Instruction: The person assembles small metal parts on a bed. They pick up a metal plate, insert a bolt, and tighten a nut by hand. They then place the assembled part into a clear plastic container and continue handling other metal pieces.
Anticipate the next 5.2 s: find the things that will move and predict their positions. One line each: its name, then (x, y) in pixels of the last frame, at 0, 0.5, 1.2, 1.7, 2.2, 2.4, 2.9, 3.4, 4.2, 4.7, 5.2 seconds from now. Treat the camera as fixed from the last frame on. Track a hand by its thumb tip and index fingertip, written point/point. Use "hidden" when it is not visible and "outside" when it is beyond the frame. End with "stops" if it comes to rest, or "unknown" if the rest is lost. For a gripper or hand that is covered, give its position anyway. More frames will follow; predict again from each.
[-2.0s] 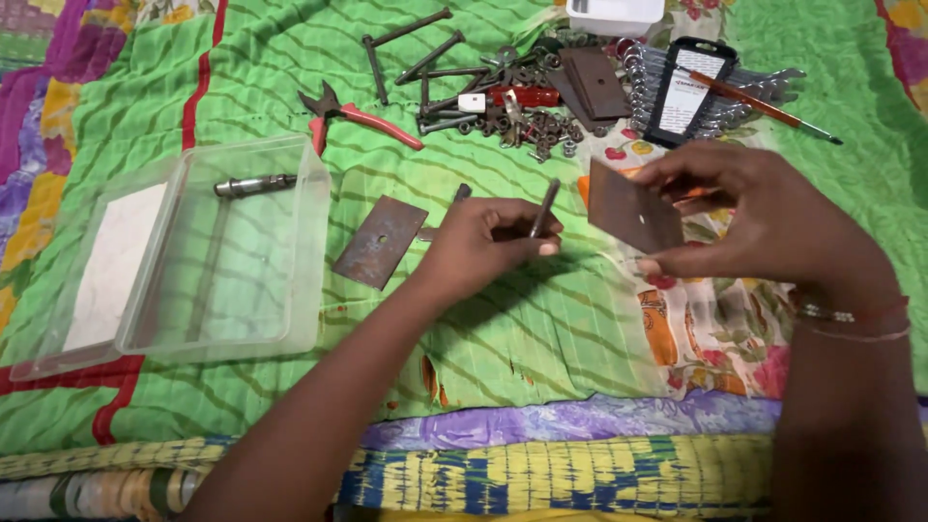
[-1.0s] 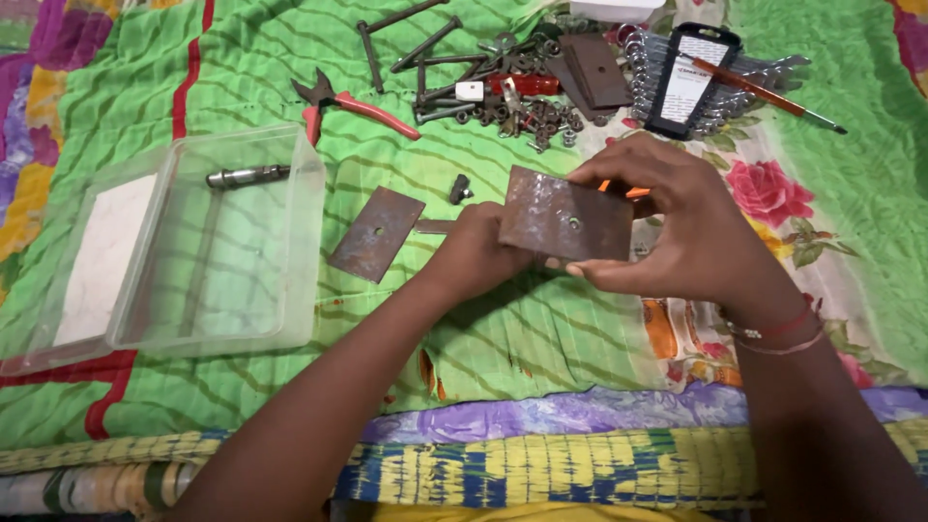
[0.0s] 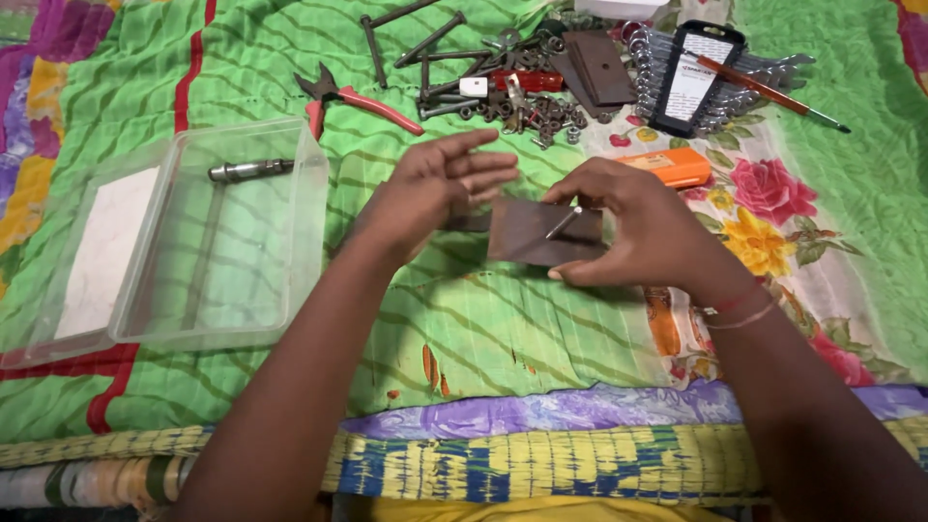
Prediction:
long steel bolt: (563, 223) (558, 216) (568, 223) (546, 245) (532, 233) (536, 227) (552, 244) (553, 215) (544, 222) stops
rusty metal plate with hole: (547, 233) (526, 252) (538, 256) (529, 275) (544, 277) (544, 277) (544, 277) (544, 277) hidden hidden hidden
rusty metal plate with hole: (377, 228) (377, 228) (398, 221) (409, 198) (541, 197) (540, 188) (565, 214) (560, 247) (539, 265) (539, 258) (533, 265)
left hand: (480, 191)/(499, 130) (516, 215)/(549, 167) (404, 241)/(384, 217) (421, 181)/(410, 175) (533, 200)/(533, 173) (527, 195)/(528, 169) (545, 239)/(559, 224) (550, 287)/(573, 281) (548, 235)/(540, 216) (514, 281)/(516, 223) (503, 297)/(535, 201)
right hand: (558, 279)/(545, 204) (542, 286)/(532, 227) (548, 252)/(550, 242) (547, 278)/(541, 265) (545, 265)/(537, 242) (552, 257)/(545, 235) (560, 265)/(557, 233) (569, 202)/(549, 208) (555, 304)/(548, 241) (543, 293)/(539, 231) (545, 302)/(538, 241)

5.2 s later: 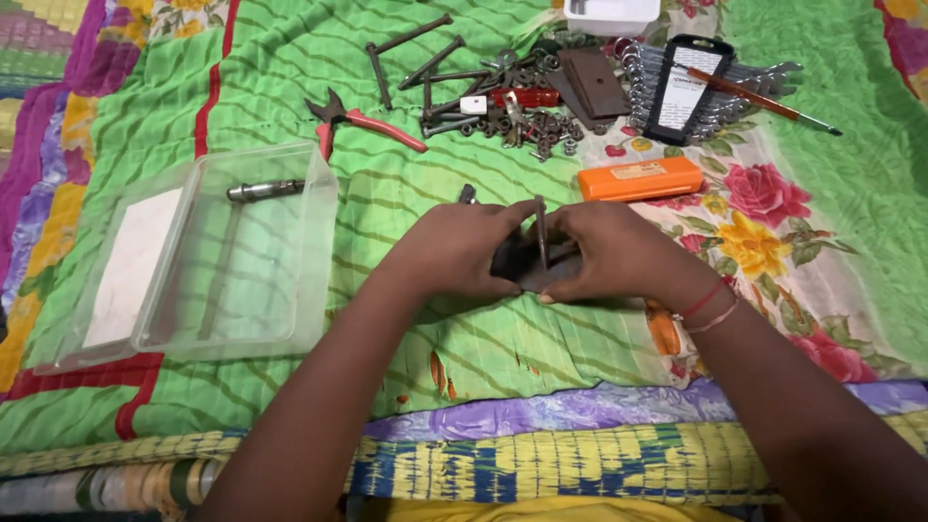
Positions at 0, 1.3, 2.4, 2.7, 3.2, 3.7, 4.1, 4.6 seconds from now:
rusty metal plate with hole: (536, 265) (556, 272) (546, 277) stops
rusty metal plate with hole: (596, 83) (596, 83) (596, 83) (596, 83) (589, 73) (578, 97) (587, 97) (599, 95)
left hand: (509, 297)/(536, 204) (544, 298)/(556, 219) (528, 296)/(537, 228) (528, 293)/(531, 231) (530, 292)/(526, 239) stops
right hand: (550, 300)/(541, 242) (599, 150)/(580, 179) (570, 198)/(569, 187) (576, 81)/(598, 64) (584, 103)/(618, 72) (569, 129)/(594, 77) (575, 120)/(600, 88) (631, 108)/(661, 83)

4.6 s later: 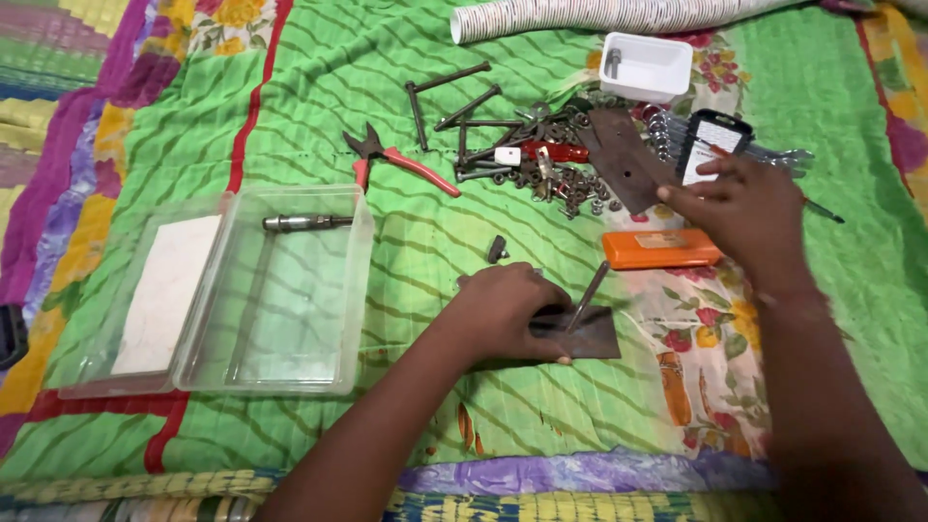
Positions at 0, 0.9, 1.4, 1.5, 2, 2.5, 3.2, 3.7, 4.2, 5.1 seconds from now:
rusty metal plate with hole: (632, 171) (616, 272) (591, 311) (584, 324) (575, 335) stops
rusty metal plate with hole: hidden (657, 191) (657, 191) (657, 191) (657, 191) (657, 191) (657, 191) (637, 176) (630, 179) (606, 261)
left hand: (564, 365)/(562, 309) (565, 372)/(581, 314) (527, 256)/(533, 233) (543, 278)/(542, 255) (541, 355)/(544, 307) (527, 354)/(539, 312) (544, 356)/(549, 307) (542, 356)/(550, 316) stops
right hand: (666, 194)/(693, 172) (617, 300)/(657, 249) (600, 336)/(612, 279) (596, 346)/(602, 290) (600, 364)/(587, 311) (603, 368)/(576, 298) (605, 333)/(591, 283) (640, 202)/(657, 179) (620, 209)/(641, 197) (641, 305)/(652, 236)

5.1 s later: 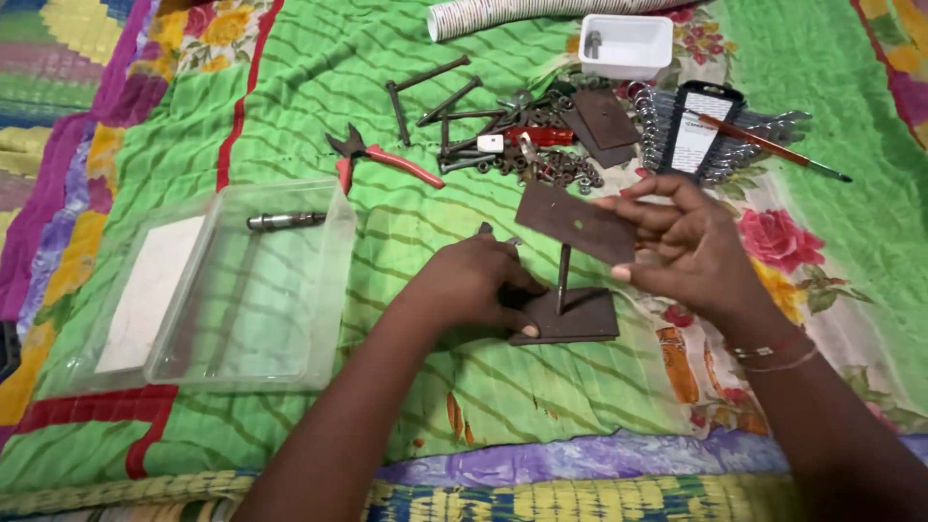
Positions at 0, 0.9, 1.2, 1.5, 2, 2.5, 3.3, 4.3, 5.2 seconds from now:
rusty metal plate with hole: (577, 223) (568, 308) stops
dark grey metal plate with hole: (594, 142) (594, 142) (594, 142) (594, 142) (594, 142) (587, 121) (672, 193) (588, 243) (575, 280)
left hand: (524, 336)/(537, 292) (504, 270)/(503, 240) (534, 317)/(521, 274) (538, 351)/(530, 280) (543, 344)/(535, 277) (541, 349)/(535, 284) (537, 353)/(535, 284) (509, 190)/(534, 181) (538, 268)/(547, 248)
right hand: (624, 270)/(631, 197) (615, 339)/(581, 272) (609, 338)/(574, 276) (608, 341)/(573, 268) (641, 183)/(644, 160) (595, 151)/(622, 135) (712, 155)/(693, 157) (598, 264)/(585, 195) (601, 298)/(565, 244)

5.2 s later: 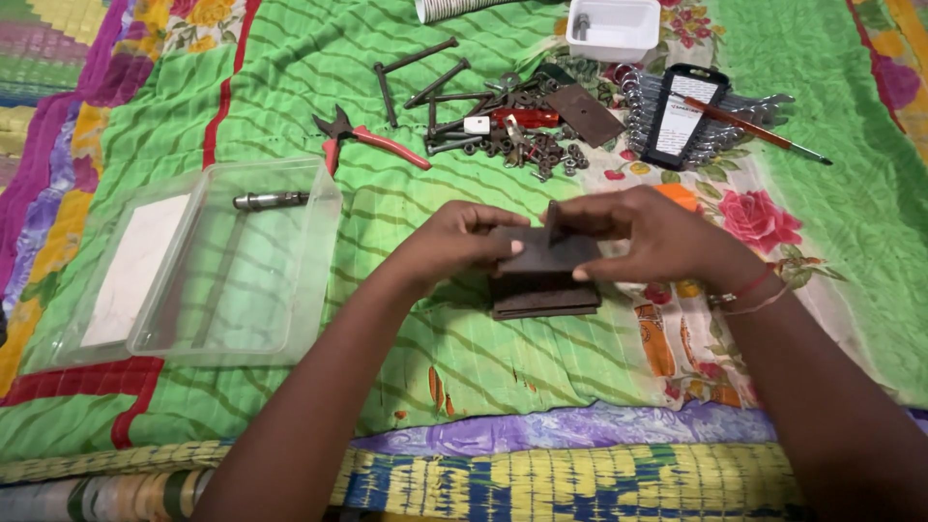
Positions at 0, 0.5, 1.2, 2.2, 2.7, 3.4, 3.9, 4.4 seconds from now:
dark grey metal plate with hole: (547, 251) (542, 284) (540, 295) stops
rusty metal plate with hole: (586, 115) (586, 115) (586, 115) (586, 115) (586, 115) (563, 111) (581, 232) (578, 223)
left hand: (518, 248)/(529, 230) (510, 294)/(516, 261) (509, 304)/(507, 271) (504, 329)/(494, 283) (501, 330)/(504, 280) stops
right hand: (578, 275)/(544, 223) (574, 315)/(536, 256) (573, 324)/(544, 265) (562, 324)/(513, 260) (591, 159)/(598, 103) (596, 150)/(639, 77) (588, 229)/(587, 175) (597, 244)/(620, 209)

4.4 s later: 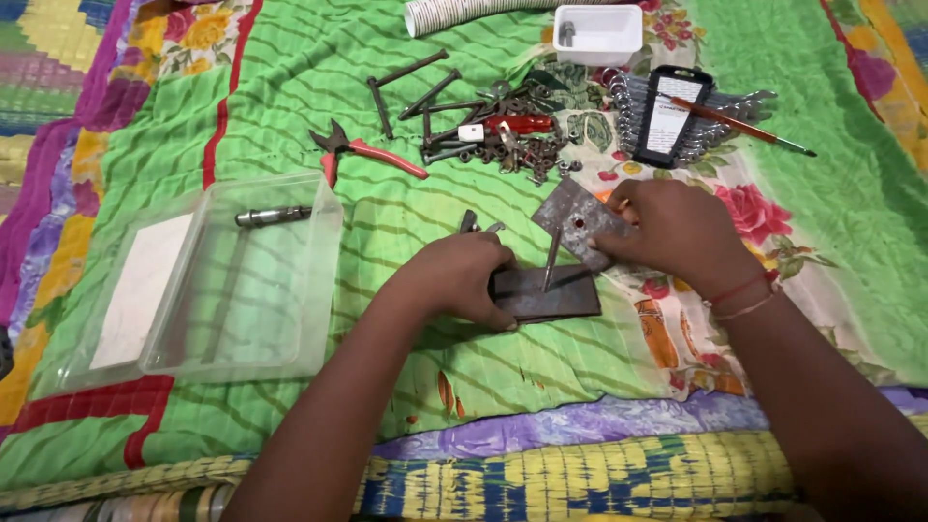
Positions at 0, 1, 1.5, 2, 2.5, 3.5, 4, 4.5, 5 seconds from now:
rusty metal plate with hole: (583, 223) (560, 227) (562, 227) (558, 230) (548, 264) (548, 288) stops
left hand: (507, 328)/(505, 279) (478, 235)/(473, 204) (489, 209)/(479, 192) (490, 205)/(483, 196) (490, 202)/(487, 193) (464, 242)/(454, 219) (458, 239)/(470, 200) (460, 243)/(451, 219) (452, 240)/(450, 216)
right hand: (599, 244)/(620, 209) (594, 200)/(577, 199) (595, 199)/(578, 198) (591, 201)/(572, 201) (569, 247)/(556, 230) (579, 252)/(564, 228) (595, 199)/(594, 186) (539, 167)/(540, 163) (527, 160)/(529, 144)

